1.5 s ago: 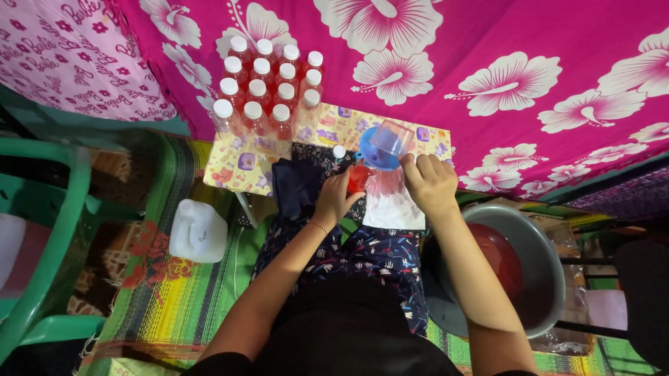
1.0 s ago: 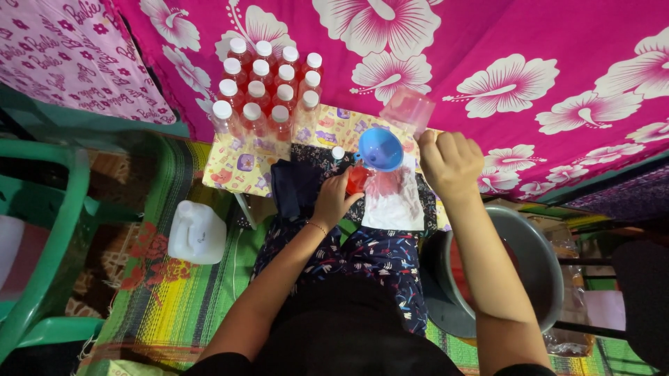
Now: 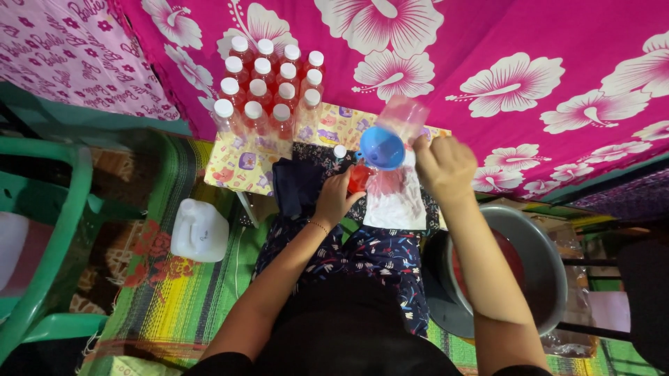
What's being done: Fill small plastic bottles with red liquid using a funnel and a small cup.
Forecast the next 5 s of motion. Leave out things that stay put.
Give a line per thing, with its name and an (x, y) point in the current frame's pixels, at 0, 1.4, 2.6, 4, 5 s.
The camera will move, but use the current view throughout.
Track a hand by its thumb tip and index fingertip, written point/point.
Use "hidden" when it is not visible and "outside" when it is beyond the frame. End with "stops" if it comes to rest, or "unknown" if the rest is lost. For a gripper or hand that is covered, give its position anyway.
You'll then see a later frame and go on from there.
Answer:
small clear plastic measuring cup: (403, 117) (388, 140) (476, 187) (468, 242) (461, 243)
left hand: (367, 194)/(352, 168) (360, 164)/(356, 142) (343, 155)/(341, 137) (365, 192)/(352, 166) (365, 191)/(351, 165)
right hand: (422, 146)/(421, 139) (398, 160)/(398, 161) (486, 201)/(480, 210) (474, 242)/(475, 254) (465, 247)/(466, 253)

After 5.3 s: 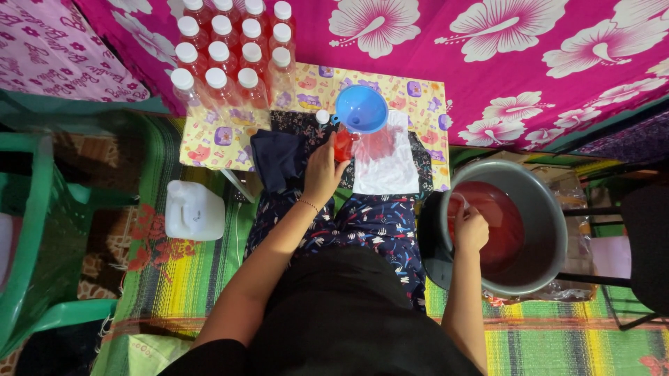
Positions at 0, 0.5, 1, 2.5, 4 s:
small clear plastic measuring cup: (458, 208) (460, 208) (477, 211) (500, 212) (420, 102)
right hand: (460, 207)/(462, 215) (469, 209)/(471, 220) (485, 220)/(489, 224) (511, 219)/(513, 223) (447, 111)/(442, 126)

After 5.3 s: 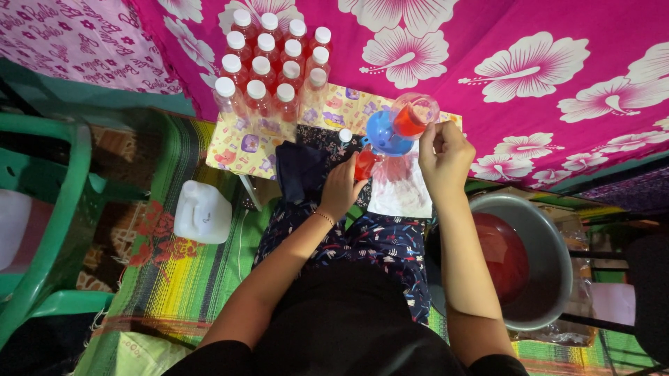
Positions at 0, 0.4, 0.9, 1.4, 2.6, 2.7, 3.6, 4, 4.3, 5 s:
small clear plastic measuring cup: (415, 114) (415, 114) (410, 112) (405, 101) (409, 98) (409, 98) (429, 111) (428, 118) (421, 120) (400, 108)
right hand: (433, 126)/(430, 141) (434, 125)/(431, 142) (428, 124)/(423, 138) (422, 113)/(418, 129) (421, 108)/(419, 123) (423, 108)/(421, 122) (443, 122)/(439, 137) (443, 130)/(440, 146) (436, 132)/(431, 148) (416, 120)/(413, 136)

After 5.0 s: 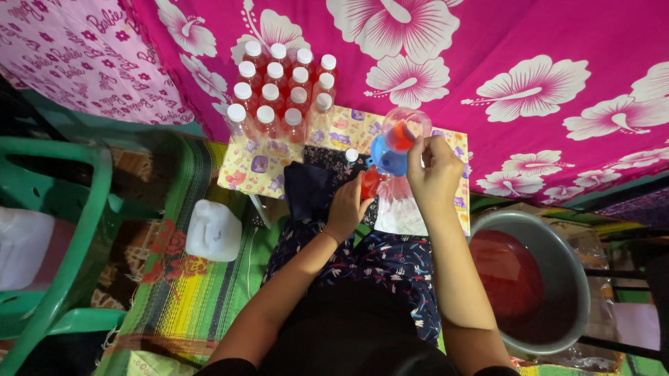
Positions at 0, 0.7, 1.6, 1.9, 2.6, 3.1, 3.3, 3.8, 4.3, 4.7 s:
small clear plastic measuring cup: (406, 128) (406, 131) (407, 128) (412, 126) (424, 123) (434, 132) (436, 135) (433, 142) (421, 141) (411, 135)
right hand: (422, 140)/(419, 155) (421, 142)/(418, 157) (419, 139)/(419, 151) (424, 139)/(422, 152) (435, 134)/(431, 149) (444, 144)/(442, 158) (448, 147)/(444, 162) (447, 155)/(442, 171) (433, 154)/(428, 170) (422, 148)/(419, 162)

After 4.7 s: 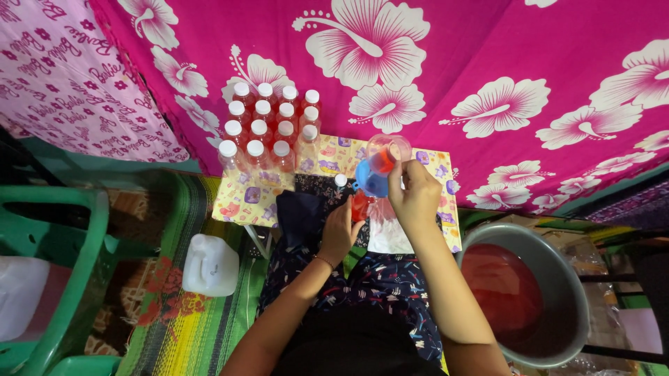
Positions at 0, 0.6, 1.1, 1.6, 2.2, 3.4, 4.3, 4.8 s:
small clear plastic measuring cup: (389, 153) (386, 140) (390, 135) (398, 135) (406, 135) (421, 140) (426, 145) (421, 147)
right hand: (400, 164)/(399, 177) (396, 152)/(396, 165) (400, 145)/(399, 160) (408, 144)/(406, 159) (416, 146)/(414, 159) (430, 151)/(428, 165) (436, 157)/(434, 171) (432, 160)/(430, 176)

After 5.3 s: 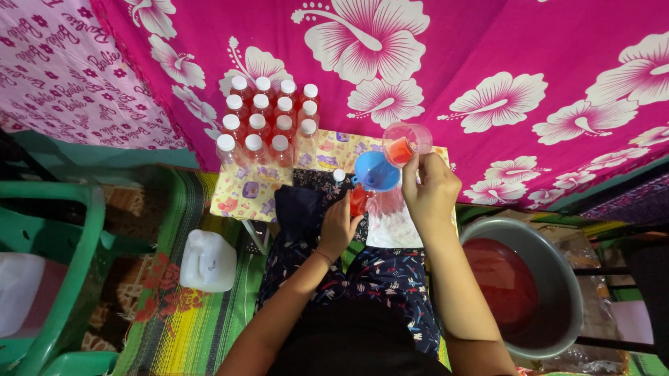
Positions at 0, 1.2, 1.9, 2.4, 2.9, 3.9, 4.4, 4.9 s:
small clear plastic measuring cup: (407, 143) (385, 134) (388, 128) (396, 131) (404, 130) (415, 134) (419, 138) (424, 142)
right hand: (418, 155)/(417, 171) (394, 145)/(393, 159) (396, 140)/(396, 154) (403, 142)/(403, 155) (411, 141)/(410, 154) (422, 145)/(421, 157) (426, 150)/(425, 163) (430, 154)/(429, 169)

